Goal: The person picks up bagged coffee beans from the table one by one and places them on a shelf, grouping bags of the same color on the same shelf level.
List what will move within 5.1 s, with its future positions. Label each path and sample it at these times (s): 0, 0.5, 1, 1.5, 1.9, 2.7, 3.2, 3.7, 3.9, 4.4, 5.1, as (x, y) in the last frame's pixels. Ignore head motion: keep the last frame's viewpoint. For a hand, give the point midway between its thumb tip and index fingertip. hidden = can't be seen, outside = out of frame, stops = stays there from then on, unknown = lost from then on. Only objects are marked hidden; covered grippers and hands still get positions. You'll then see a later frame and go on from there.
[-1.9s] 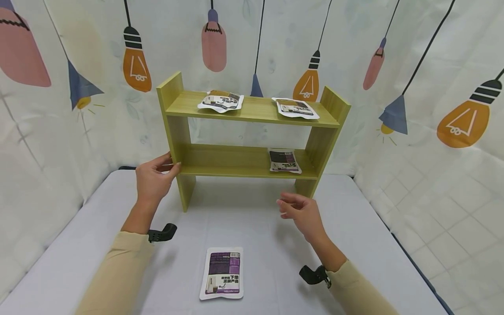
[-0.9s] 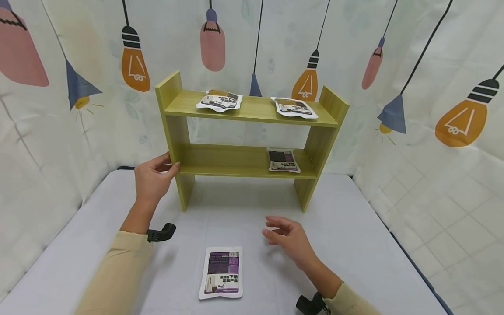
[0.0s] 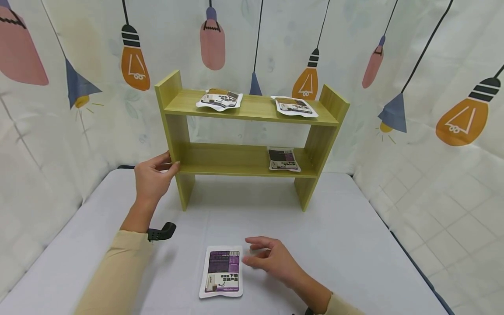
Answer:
right hand: (235, 253) (224, 263) (218, 267) (217, 272) (217, 271) (216, 268) stops

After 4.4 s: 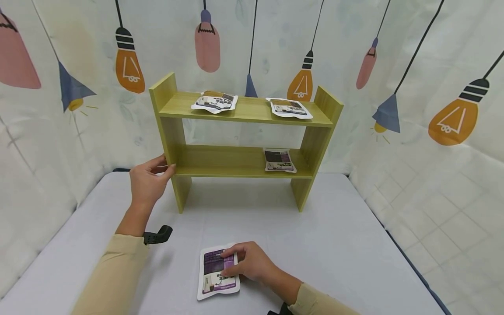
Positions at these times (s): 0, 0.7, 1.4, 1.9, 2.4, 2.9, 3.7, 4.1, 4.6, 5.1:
purple and white coffee bag: (219, 271) (219, 269) (216, 255) (218, 240) (216, 228) (216, 220) (216, 211) (214, 205) (214, 199) (213, 193)
right hand: (212, 271) (212, 268) (211, 255) (213, 238) (213, 228) (212, 220) (213, 211) (212, 206) (211, 201) (211, 194)

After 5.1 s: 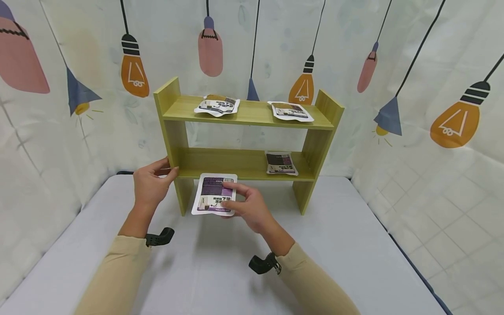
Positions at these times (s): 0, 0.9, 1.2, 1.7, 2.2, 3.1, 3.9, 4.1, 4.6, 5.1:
purple and white coffee bag: (215, 194) (216, 184) (216, 182) (216, 180) (216, 176) (216, 171) (216, 167) stops
right hand: (213, 195) (211, 190) (211, 189) (211, 186) (210, 183) (211, 178) (210, 175) stops

